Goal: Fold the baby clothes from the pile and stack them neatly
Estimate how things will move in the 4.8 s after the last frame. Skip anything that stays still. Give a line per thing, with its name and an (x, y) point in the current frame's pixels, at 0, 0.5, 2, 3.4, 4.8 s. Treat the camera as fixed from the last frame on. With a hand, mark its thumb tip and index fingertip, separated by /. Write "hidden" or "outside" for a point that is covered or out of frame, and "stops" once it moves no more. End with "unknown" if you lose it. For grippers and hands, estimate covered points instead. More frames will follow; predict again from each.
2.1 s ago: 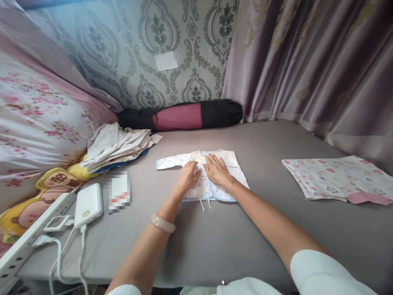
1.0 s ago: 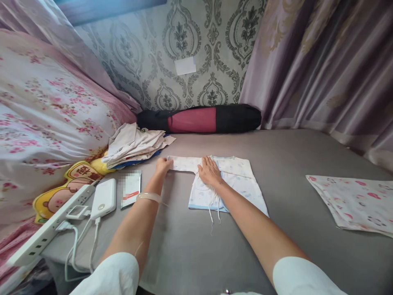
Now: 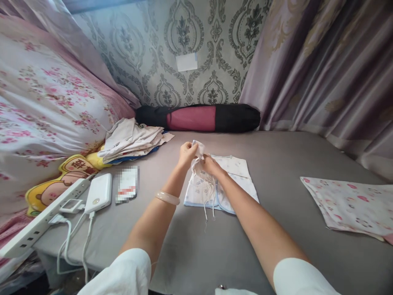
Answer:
left hand: (200, 143)/(196, 148) (217, 152)/(217, 158) (217, 166)/(215, 158) (216, 190)/(212, 178) (191, 191)/(187, 185)
right hand: (202, 161)/(200, 158) (230, 157)/(224, 161) (221, 167)/(219, 160) (220, 190)/(221, 177) (261, 200)/(258, 194)

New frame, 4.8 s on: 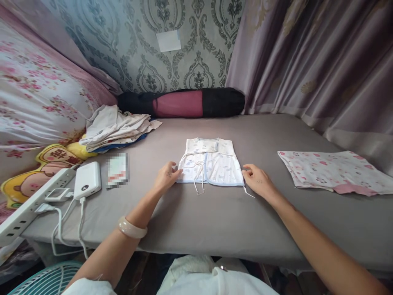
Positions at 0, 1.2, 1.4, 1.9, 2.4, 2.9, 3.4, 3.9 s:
white baby shirt with blue trim: (210, 163) (210, 149) stops
left hand: (182, 170)/(178, 166) (189, 147)/(189, 144) (191, 143)/(190, 141) (193, 145)/(192, 138) (196, 149)/(195, 151) (207, 145)/(208, 142) (203, 144)/(197, 139) (195, 145)/(190, 140)
right hand: (244, 172)/(242, 168) (231, 163)/(230, 148) (228, 157)/(228, 144) (226, 148)/(228, 142) (226, 151)/(226, 150) (211, 146)/(208, 142) (215, 146)/(217, 140) (226, 145)/(232, 140)

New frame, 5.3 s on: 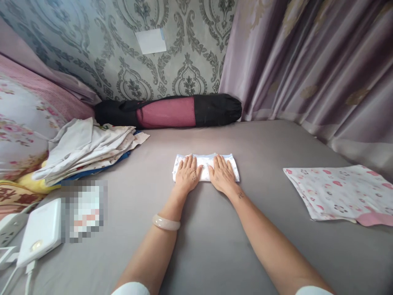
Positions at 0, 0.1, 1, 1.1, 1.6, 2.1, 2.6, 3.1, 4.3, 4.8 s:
left hand: (201, 167)/(195, 158) (201, 167)/(195, 158) (187, 154)/(188, 150) (181, 154)/(182, 149) (171, 155)/(173, 151) (166, 158)/(168, 153) (163, 158)/(164, 154) (171, 156)/(172, 151) (199, 165)/(198, 160) (203, 166)/(200, 158)
right hand: (210, 167)/(215, 157) (211, 167)/(215, 157) (204, 165)/(205, 157) (199, 166)/(201, 157) (194, 166)/(198, 156) (190, 168)/(194, 158) (173, 168)/(177, 158) (187, 166)/(188, 157) (206, 166)/(207, 157) (211, 165)/(213, 156)

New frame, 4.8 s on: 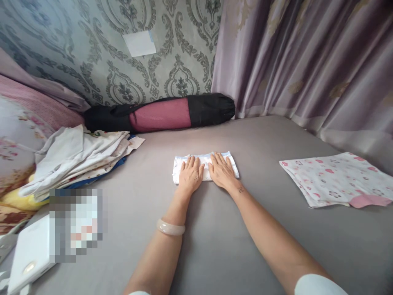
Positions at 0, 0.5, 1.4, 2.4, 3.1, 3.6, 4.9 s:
left hand: (203, 165)/(199, 158) (190, 165)/(192, 158) (165, 158)/(169, 156) (158, 159)/(161, 155) (170, 157)/(173, 154) (183, 158)/(187, 155) (193, 165)/(197, 161)
right hand: (210, 164)/(211, 155) (199, 168)/(199, 159) (184, 168)/(188, 157) (171, 172)/(176, 159) (182, 169)/(183, 160) (197, 167)/(196, 158) (215, 165)/(217, 156)

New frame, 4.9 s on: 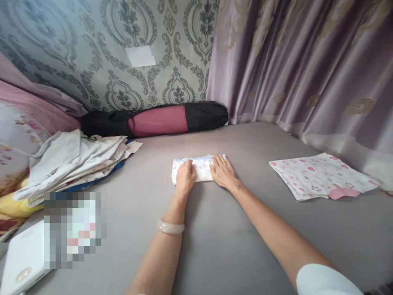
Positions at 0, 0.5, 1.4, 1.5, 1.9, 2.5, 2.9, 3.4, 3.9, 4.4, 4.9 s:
white baby shirt with blue trim: (202, 170) (203, 169) (203, 169) (202, 169) (202, 168) (209, 164) (208, 184) stops
left hand: (191, 166)/(195, 162) (191, 167)/(191, 161) (181, 163)/(183, 161) (181, 163)/(183, 161) (181, 161)/(182, 159) (179, 166)/(183, 163) (180, 202)/(190, 198) (202, 180)/(204, 171) (206, 179)/(204, 172) (204, 181)/(196, 172) (198, 180)/(190, 172)
right hand: (211, 166)/(213, 157) (217, 164)/(219, 155) (219, 157)/(217, 156) (219, 158)/(217, 157) (221, 156)/(217, 153) (238, 161)/(231, 161) (244, 192)/(232, 192) (209, 180)/(204, 169) (209, 181)/(204, 171) (212, 181)/(210, 171) unknown

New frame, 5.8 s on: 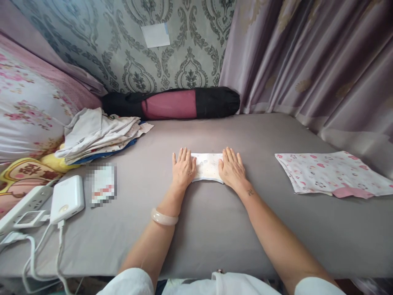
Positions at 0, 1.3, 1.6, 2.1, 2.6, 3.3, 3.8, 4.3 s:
left hand: (195, 159)/(192, 151) (167, 154)/(167, 151) (166, 154)/(166, 152) (165, 153)/(166, 152) (164, 153)/(165, 151) (159, 152)/(160, 151) (180, 148)/(182, 148) (189, 158)/(191, 154)
right hand: (222, 160)/(225, 150) (202, 162)/(205, 152) (198, 164)/(201, 155) (191, 163)/(194, 154) (184, 163)/(187, 153) (177, 164)/(180, 154) (192, 161)/(194, 151) (203, 160)/(203, 151)

